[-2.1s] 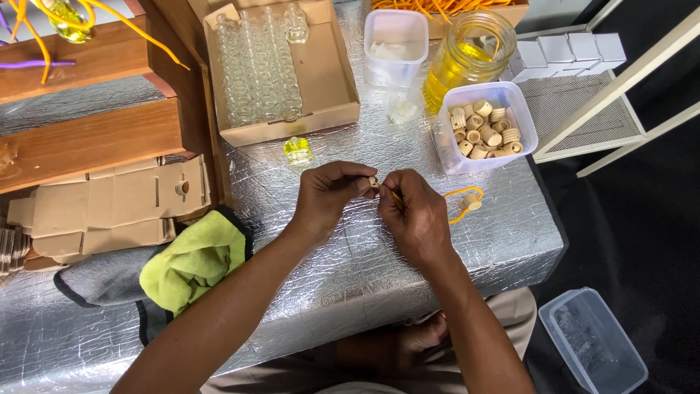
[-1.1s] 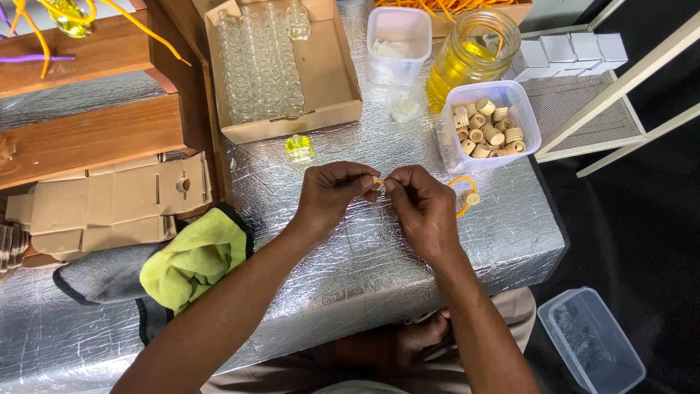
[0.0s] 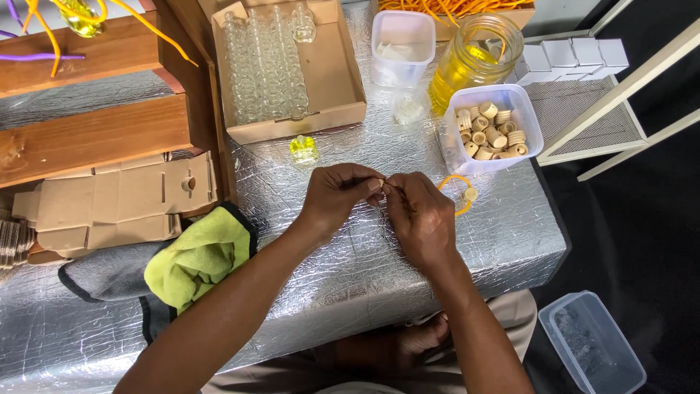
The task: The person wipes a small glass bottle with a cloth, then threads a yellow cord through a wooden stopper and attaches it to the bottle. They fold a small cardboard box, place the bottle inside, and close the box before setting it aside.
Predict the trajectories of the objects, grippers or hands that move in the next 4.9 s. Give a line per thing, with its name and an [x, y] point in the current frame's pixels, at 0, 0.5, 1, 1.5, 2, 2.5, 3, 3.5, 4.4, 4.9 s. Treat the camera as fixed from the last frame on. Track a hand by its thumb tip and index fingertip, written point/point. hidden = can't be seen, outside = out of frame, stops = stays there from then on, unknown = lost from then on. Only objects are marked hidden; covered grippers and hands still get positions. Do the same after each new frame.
wooden stopper cap: [470, 195] [470, 195] [470, 195] [438, 199] [408, 203] [380, 206] [387, 229] [396, 238] [401, 243] [405, 256]
yellow-orange cord: [457, 178] [454, 178] [444, 193] [407, 196] [343, 158] [348, 147] [368, 207] [358, 212] [344, 213] [387, 252]
small wooden bead: [382, 184] [384, 183] [382, 194] hidden hidden hidden hidden hidden [381, 236] hidden
left hand: [380, 182]/[382, 176] [380, 185]/[380, 178] [377, 183]/[389, 186] [376, 171]/[384, 183] [276, 110]/[273, 127] [298, 116]/[301, 103] [368, 233]/[378, 198] [385, 232]/[389, 226] [368, 237]/[338, 197] [382, 250]/[388, 248]
right hand: [391, 184]/[387, 187] [383, 190]/[385, 177] [386, 195]/[385, 188] [385, 185]/[381, 179] [391, 194]/[391, 192] [371, 214]/[365, 206] [380, 232]/[376, 219] [391, 240]/[389, 225] [387, 247]/[379, 229] [398, 261]/[400, 246]

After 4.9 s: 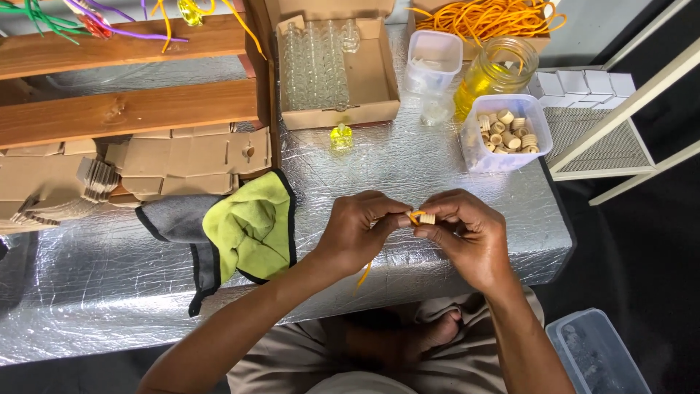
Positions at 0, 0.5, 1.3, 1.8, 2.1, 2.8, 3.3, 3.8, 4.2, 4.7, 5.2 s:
small glass bottle of yellow liquid: [341, 137] [341, 137] [341, 137] [341, 138] [341, 135] [351, 140] [352, 140] [345, 133] [341, 127] [351, 134] [357, 143]
wooden stopper cap: [428, 219] [429, 226] [406, 215] [372, 149] [354, 113] [352, 125] [356, 129] [356, 118] [348, 111] [361, 121] [367, 131]
yellow-orange cord: [411, 218] [416, 226] [389, 217] [373, 180] [351, 138] [357, 149] [358, 154] [361, 144] [362, 128] [366, 106] [367, 130]
small wooden bead: hidden hidden hidden [383, 156] [354, 108] [354, 117] [358, 122] [352, 110] [347, 101] [362, 112] [371, 126]
left hand: [406, 217]/[412, 214] [407, 222]/[410, 224] [378, 213]/[383, 220] [344, 151]/[331, 127] [352, 143]/[347, 122] [362, 143]/[362, 132] [362, 144]/[364, 128] [353, 133]/[350, 112] [351, 128]/[338, 98] [363, 139]/[354, 107] [369, 151]/[355, 109]
right hand: [420, 226]/[424, 211] [410, 234]/[406, 212] [403, 218]/[388, 209] [380, 167]/[379, 152] [351, 124]/[345, 105] [353, 122]/[344, 113] [357, 126]/[347, 118] [361, 113]/[368, 81] [357, 133]/[355, 79] [378, 117]/[349, 88] [370, 132]/[362, 120]

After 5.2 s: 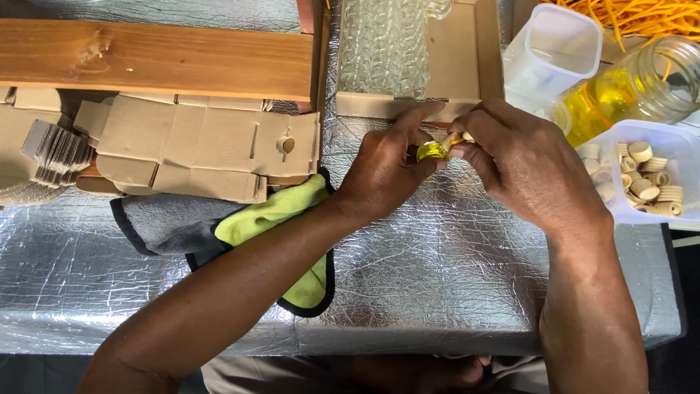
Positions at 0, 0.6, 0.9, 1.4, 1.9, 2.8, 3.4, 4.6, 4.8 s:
small glass bottle of yellow liquid: [431, 151] [428, 153] [430, 151] [429, 154] [431, 151] [430, 148] [427, 146] [415, 135] [417, 134]
wooden stopper cap: [454, 140] [456, 138] [452, 142] [455, 144] [454, 140] [449, 140] [452, 137] [421, 120] [422, 121]
yellow-orange cord: [458, 141] [468, 180] [476, 143] [479, 147] [481, 142] [459, 175] [462, 178] [462, 116] [476, 139]
small wooden bead: [467, 137] [461, 135] [464, 137] [465, 141] [462, 135] [462, 137] [461, 137] [428, 116] [429, 117]
left hand: [444, 164]/[440, 103] [450, 160]/[441, 106] [445, 165]/[439, 104] [448, 163]/[441, 105] [446, 163]/[442, 105] [445, 161]/[443, 104] [434, 155]/[440, 104] [412, 142]/[417, 117] [416, 145]/[413, 123]
right hand: [462, 144]/[455, 125] [447, 149]/[456, 124] [459, 148]/[459, 137] [450, 150]/[470, 139] [446, 151]/[450, 123] [450, 151]/[447, 130] [449, 141]/[449, 127] [504, 104]/[515, 121] [500, 99]/[500, 96]

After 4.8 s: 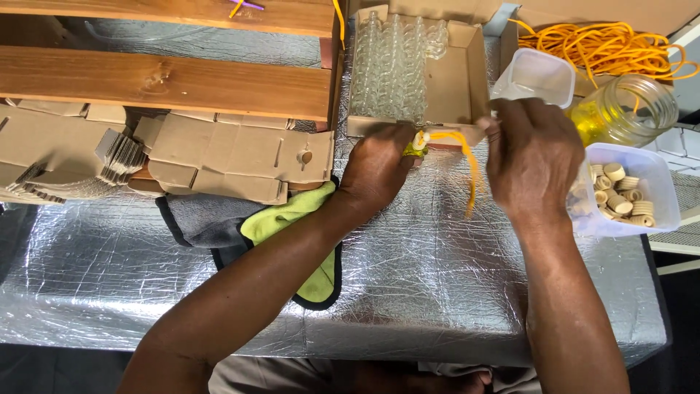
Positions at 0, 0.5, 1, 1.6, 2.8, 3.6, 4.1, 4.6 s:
small glass bottle of yellow liquid: [415, 149] [415, 151] [419, 150] [413, 153] [419, 148] [411, 160] [405, 158] [400, 157]
yellow-orange cord: [467, 156] [447, 144] [487, 168] [436, 150] hidden [444, 153] [460, 172] [460, 172]
green and grey cloth: [262, 230] [262, 230] [262, 230] [262, 230] [262, 230] [262, 230] [282, 239] [227, 261]
left hand: [415, 161]/[412, 142] [412, 160]/[417, 140] [403, 157]/[409, 144] [404, 160]/[412, 139] [408, 151]/[413, 141] [346, 177]/[382, 166] [257, 264]/[254, 243] [170, 252]/[179, 249]
right hand: [481, 119]/[484, 119] [467, 147]/[461, 144] [514, 180]/[514, 202] [451, 144]/[447, 132] [430, 142]/[426, 133] [463, 130]/[475, 153] [320, 188]/[303, 179] [254, 206]/[247, 175]

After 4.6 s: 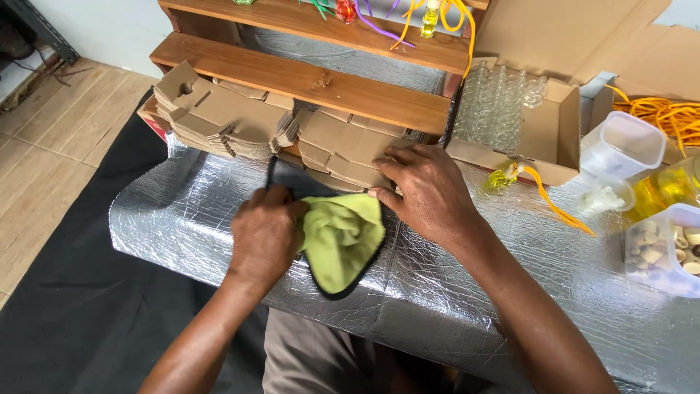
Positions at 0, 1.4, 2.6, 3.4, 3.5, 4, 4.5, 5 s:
small folding cardboard box: [352, 150] [373, 156] [377, 158] [381, 156] [382, 155] [378, 151] [379, 149] [369, 144]
left hand: [302, 211]/[307, 211] [361, 177]/[372, 166] [364, 183]/[373, 169] [364, 183]/[375, 169] [364, 183]/[374, 168] [363, 183]/[370, 167] [365, 183]/[368, 167] [371, 158]/[370, 151]
right hand: [375, 189]/[375, 166] [386, 185]/[384, 173] [383, 184]/[389, 175] [397, 183]/[400, 190] [393, 179]/[395, 185] [385, 180]/[387, 183] [387, 180]/[385, 186] [385, 148]/[394, 155]

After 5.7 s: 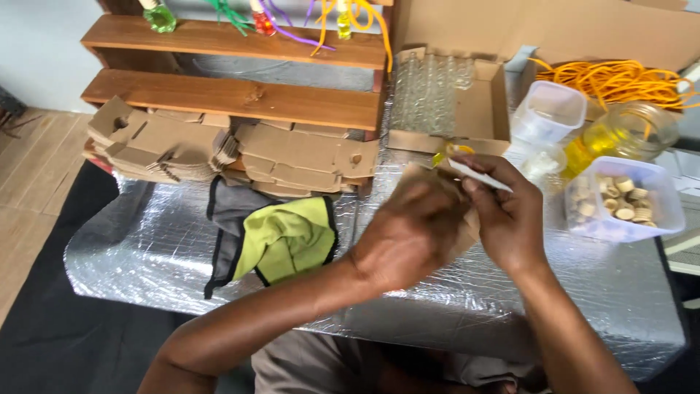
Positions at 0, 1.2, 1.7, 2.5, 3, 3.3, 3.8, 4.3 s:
small folding cardboard box: [459, 202] [446, 226] [447, 211] [444, 212] [442, 216] [438, 219] [441, 220] [445, 216]
left hand: [465, 221]/[469, 202] [433, 199]/[440, 170] [423, 178]/[425, 159] [420, 178]/[422, 167] [425, 178]/[428, 168] [428, 182]/[430, 169] [427, 179]/[435, 166] [431, 186]/[437, 167]
right hand: [465, 179]/[463, 161] [468, 179]/[468, 155] [477, 182]/[483, 176] [485, 169]/[483, 159] [478, 169]/[472, 157] [469, 172]/[461, 160] [463, 181]/[462, 168] [476, 171]/[460, 155]

